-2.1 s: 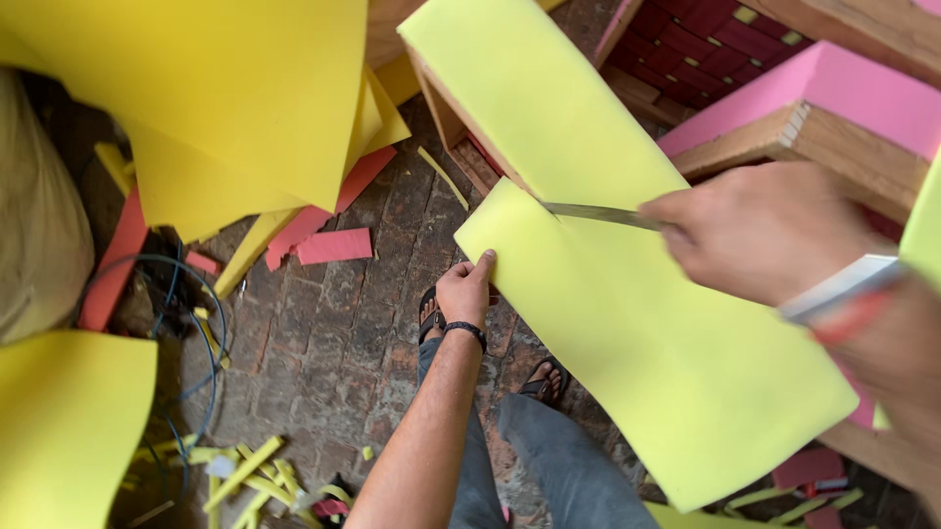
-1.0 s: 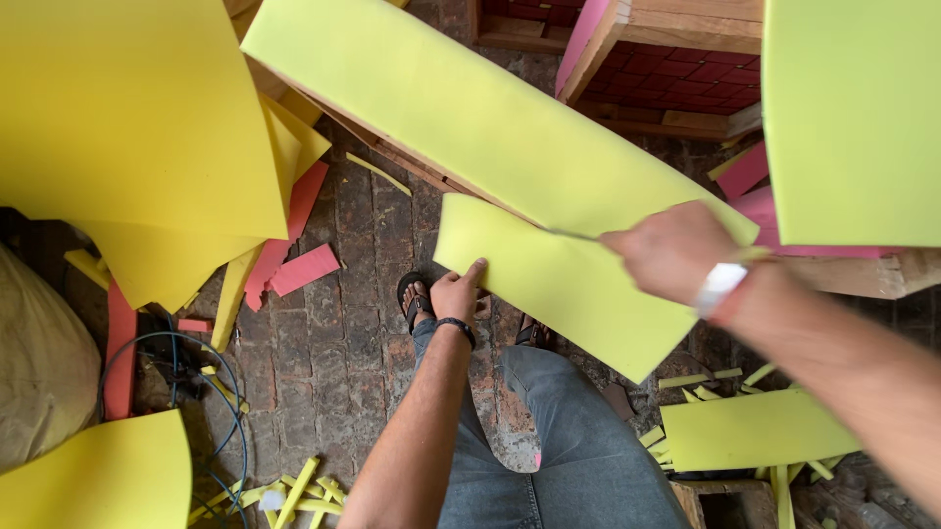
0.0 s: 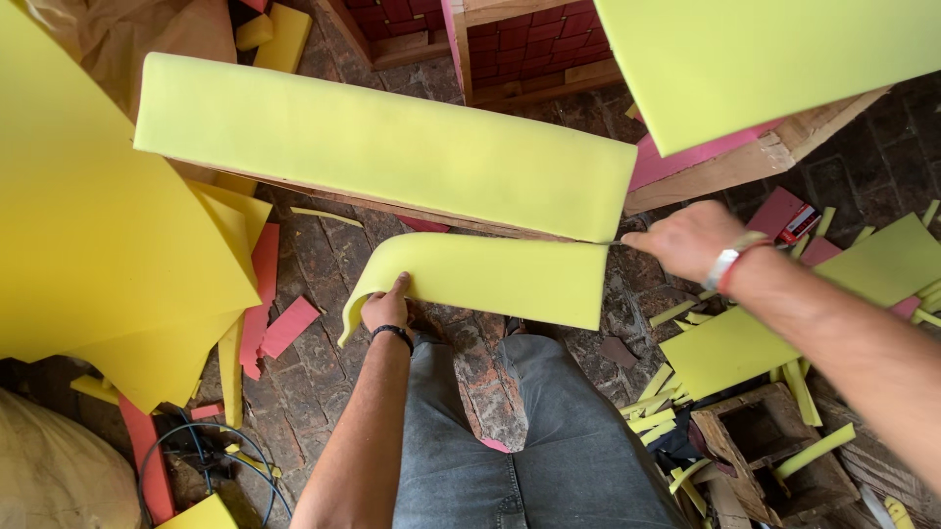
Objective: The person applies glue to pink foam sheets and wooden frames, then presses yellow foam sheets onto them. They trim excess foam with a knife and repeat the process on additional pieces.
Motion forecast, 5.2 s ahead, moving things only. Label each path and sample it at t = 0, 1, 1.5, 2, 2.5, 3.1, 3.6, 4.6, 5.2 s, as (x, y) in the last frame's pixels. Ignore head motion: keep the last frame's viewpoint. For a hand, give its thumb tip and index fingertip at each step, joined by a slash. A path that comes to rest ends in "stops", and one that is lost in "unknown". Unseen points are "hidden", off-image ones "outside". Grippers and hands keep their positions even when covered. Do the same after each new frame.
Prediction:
long metal knife blade: (615, 242) (636, 328) outside outside (641, 157) (402, 255) (497, 250) outside (868, 76)
yellow foam offcut strip: (478, 276) (496, 254) outside outside (466, 291) (83, 376) (241, 396) stops
large yellow foam sheet: (757, 62) (757, 62) (757, 62) (757, 62) (757, 62) (757, 62) (757, 62) (757, 62) outside
left hand: (404, 267)/(404, 283) (503, 433)/(526, 372) outside outside/(807, 431) (457, 327)/(428, 283) (148, 370)/(125, 351) (240, 346)/(255, 319) (481, 223)/(482, 212) (587, 185)/(568, 186)
right hand: (668, 237)/(627, 238) (569, 365)/(541, 318) outside outside (570, 293)/(563, 280) (381, 349)/(376, 336) (457, 374)/(462, 341) (787, 242)/(763, 236) (789, 115)/(765, 103)

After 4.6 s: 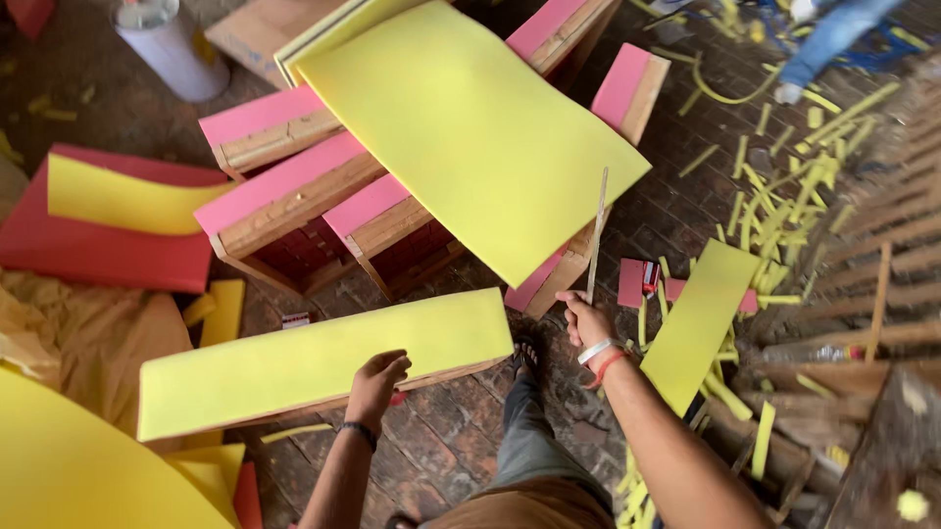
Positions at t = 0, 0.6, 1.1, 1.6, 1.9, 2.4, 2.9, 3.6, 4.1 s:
long metal knife blade: (598, 235) (577, 199) outside outside (400, 65) (389, 287) (352, 342) (366, 361) (366, 361)
large yellow foam sheet: (470, 135) (482, 127) outside outside (404, 57) (407, 110) stops
left hand: (405, 358)/(405, 352) (458, 311)/(451, 315) (432, 266)/(430, 267) (406, 284)/(406, 286) (404, 319)/(404, 321) (399, 328)/(399, 332) (373, 369)/(378, 371) (453, 308)/(456, 310) (541, 270)/(530, 273)
right hand: (568, 296)/(557, 298) (553, 229)/(539, 228) outside (438, 101)/(423, 82) (402, 132)/(393, 131) (429, 298)/(424, 286) (390, 347)/(376, 326) (558, 307)/(573, 286) (638, 209)/(645, 205)

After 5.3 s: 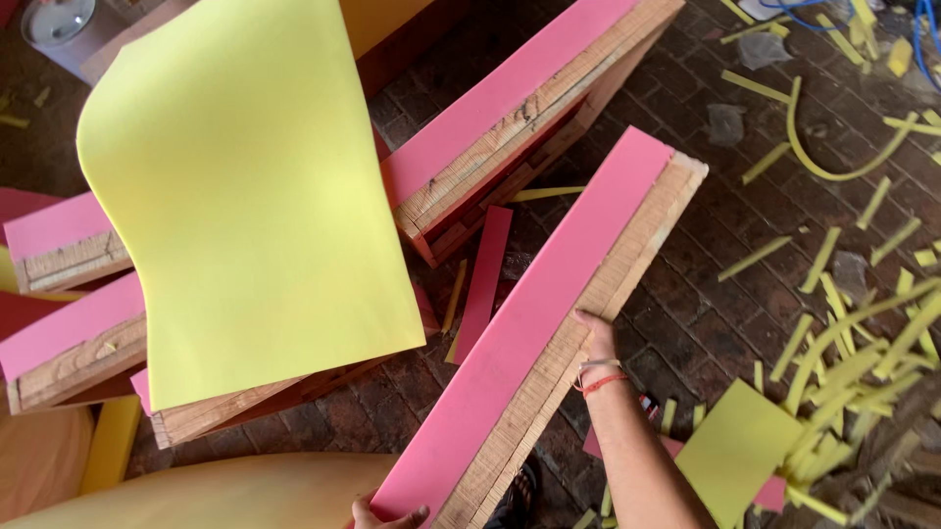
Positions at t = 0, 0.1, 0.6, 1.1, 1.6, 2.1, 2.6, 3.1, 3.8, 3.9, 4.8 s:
wooden frame with pink foam: (537, 341) (535, 337) outside hidden hidden hidden hidden hidden hidden hidden hidden
left hand: (431, 479)/(380, 466) (422, 473)/(373, 460) outside/(362, 504) outside unknown
right hand: (571, 305)/(562, 302) (573, 309)/(567, 312) outside unknown

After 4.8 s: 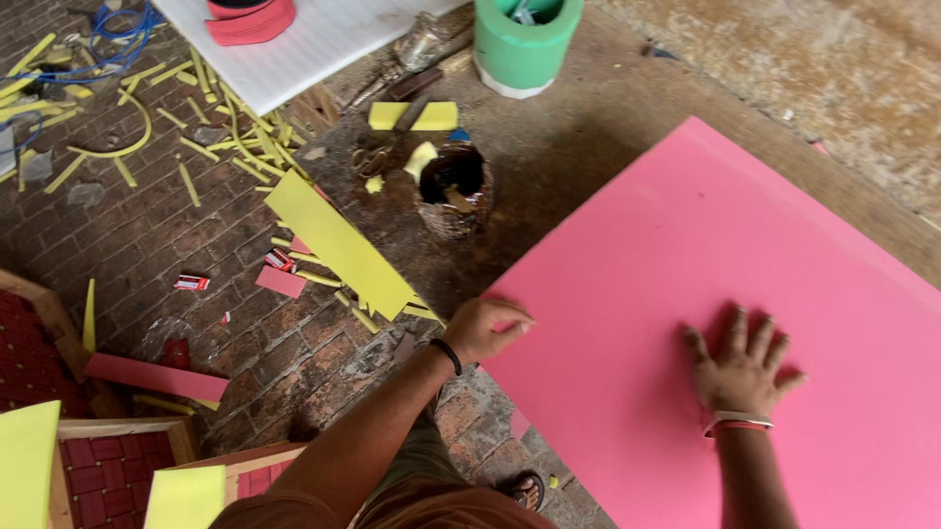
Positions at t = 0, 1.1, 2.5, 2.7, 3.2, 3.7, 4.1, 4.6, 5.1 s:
crusty brown glue can: (454, 188) (478, 233) (715, 279) (713, 281) (755, 304) (818, 336) (814, 366) (854, 381) (854, 381)
wooden glue spreader stick: (457, 200) (535, 213) (824, 314) (919, 387) outside outside outside outside outside
left hand: (525, 323)/(526, 309) (457, 219)/(440, 235) (670, 258)/(650, 284) (663, 259)/(649, 282) (702, 273)/(678, 303) (744, 301)/(722, 323) (742, 323)/(702, 352) outside (819, 498)/(822, 473)
right hand: (685, 328)/(745, 304) (561, 221)/(576, 220) (852, 378)/(843, 391) outside/(938, 465) outside outside outside outside outside

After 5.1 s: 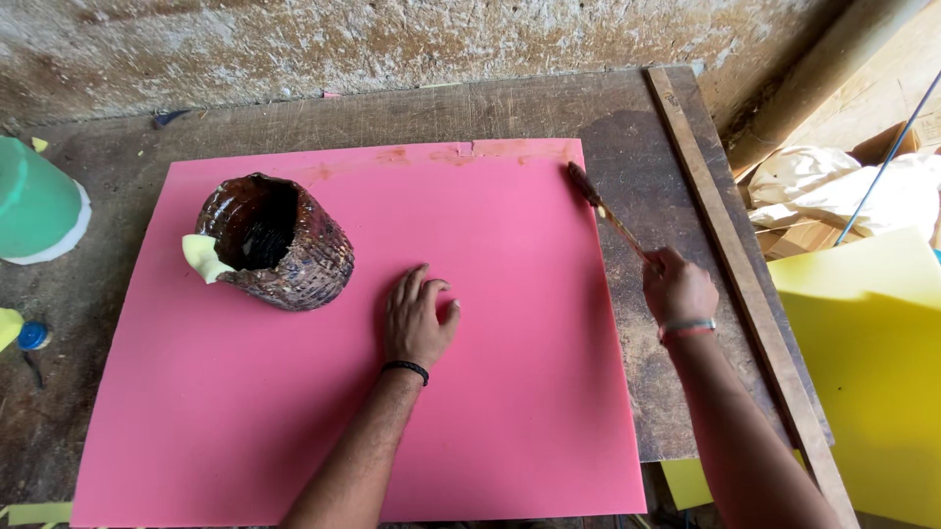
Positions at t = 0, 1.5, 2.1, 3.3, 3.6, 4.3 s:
wooden glue spreader stick: (610, 219) (632, 360) (616, 330) (382, 202) (390, 230) (656, 355)
left hand: (454, 301)/(442, 285) (509, 330)/(475, 289) (473, 336)/(470, 311) (440, 358)/(446, 343) (434, 360)/(442, 345) (528, 401)/(505, 344)
right hand: (646, 257)/(647, 253) (673, 419)/(666, 414) (663, 391)/(662, 387) (443, 239)/(451, 224) (448, 281)/(444, 282) (692, 421)/(693, 422)

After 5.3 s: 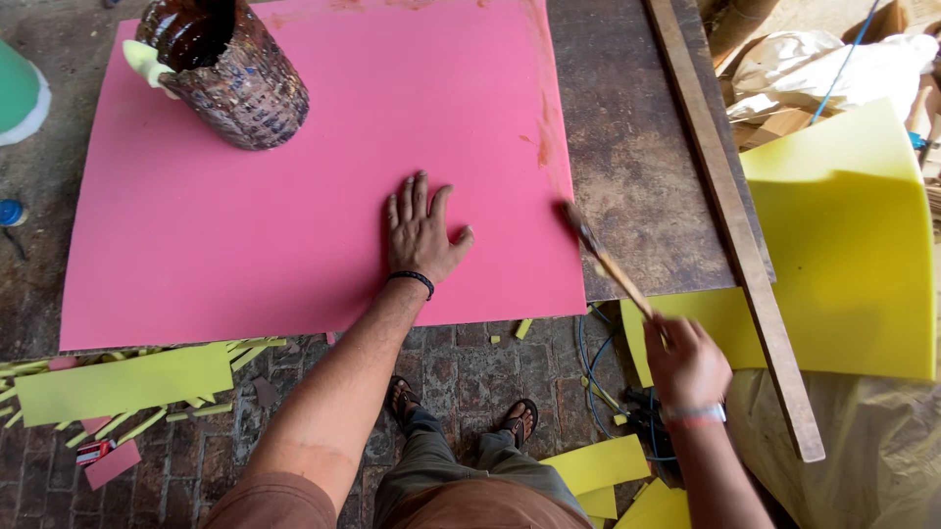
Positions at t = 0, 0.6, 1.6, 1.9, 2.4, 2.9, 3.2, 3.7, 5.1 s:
crusty brown glue can: (223, 71) (223, 71) (223, 71) (223, 71) (223, 71) (223, 71) (225, 60) (264, 70) (32, 90)
wooden glue spreader stick: (610, 266) (603, 278) (564, 363) (606, 354) (616, 324) (390, 116) (234, 3) (373, 36) (336, 52)
left hand: (465, 231)/(443, 184) (473, 234)/(451, 188) (443, 235)/(462, 209) (441, 232)/(459, 211) (429, 238)/(446, 223) (179, 126)/(216, 147) (194, 32)/(214, 107) (252, 75)/(254, 122) (22, 98)/(34, 124)
right hand: (647, 320)/(656, 322) (633, 338)/(641, 346) (561, 433)/(550, 439) (607, 424)/(601, 423) (624, 393)/(616, 392) (468, 171)/(467, 156) outside (441, 29)/(445, 35) (368, 78)/(374, 84)

